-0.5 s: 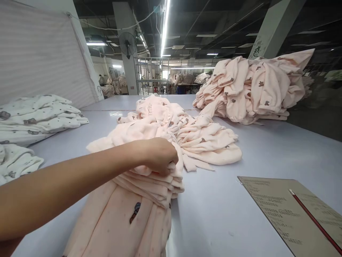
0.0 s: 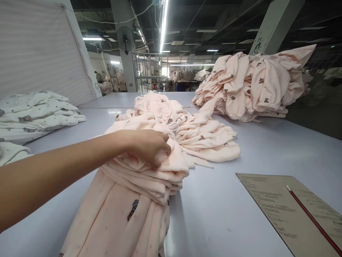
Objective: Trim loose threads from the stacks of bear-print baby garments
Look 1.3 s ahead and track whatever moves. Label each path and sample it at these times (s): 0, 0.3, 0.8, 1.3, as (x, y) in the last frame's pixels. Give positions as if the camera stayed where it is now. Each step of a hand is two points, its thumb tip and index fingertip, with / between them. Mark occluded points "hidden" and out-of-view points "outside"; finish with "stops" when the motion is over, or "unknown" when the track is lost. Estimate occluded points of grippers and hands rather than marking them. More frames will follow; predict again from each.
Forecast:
stack of pink bear-print garments: (136, 178) (137, 177) (134, 174) (133, 168)
left hand: (157, 158)/(165, 159) (159, 137)/(158, 138) (167, 164)/(173, 162) (164, 151)/(164, 147)

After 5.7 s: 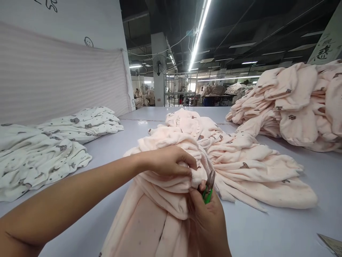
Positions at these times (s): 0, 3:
green thread snips: (209, 188) (229, 224)
left hand: (190, 174)/(192, 175) (195, 204)/(191, 203)
right hand: (190, 186)/(199, 191) (205, 213)/(219, 231)

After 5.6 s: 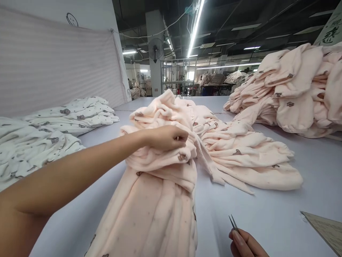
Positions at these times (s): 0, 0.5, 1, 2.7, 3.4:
green thread snips: hidden hidden (198, 189) hidden (190, 171)
left hand: (186, 145)/(180, 148) (181, 186)/(188, 190) (179, 153)/(177, 158) (184, 157)/(173, 160) (183, 158)/(174, 162)

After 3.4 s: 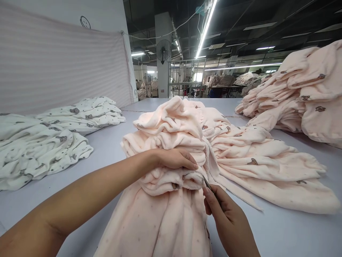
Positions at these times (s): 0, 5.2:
stack of pink bear-print garments: (165, 182) (179, 164)
green thread snips: (208, 186) (194, 207)
left hand: (198, 170)/(189, 173) outside
right hand: (204, 186)/(207, 205) (181, 210)/(183, 202)

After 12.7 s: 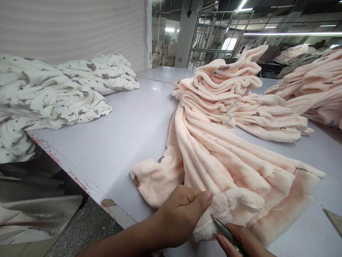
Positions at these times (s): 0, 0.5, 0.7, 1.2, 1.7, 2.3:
stack of pink bear-print garments: (216, 143) (218, 143) (215, 139) (208, 136) (221, 145) (228, 146)
green thread snips: hidden hidden hidden (243, 199) (239, 190) (224, 205)
left hand: (214, 190)/(201, 220) (201, 195)/(197, 213) (119, 169)/(124, 163) (206, 179)/(207, 168) (218, 204)/(217, 187) (217, 206)/(211, 196)

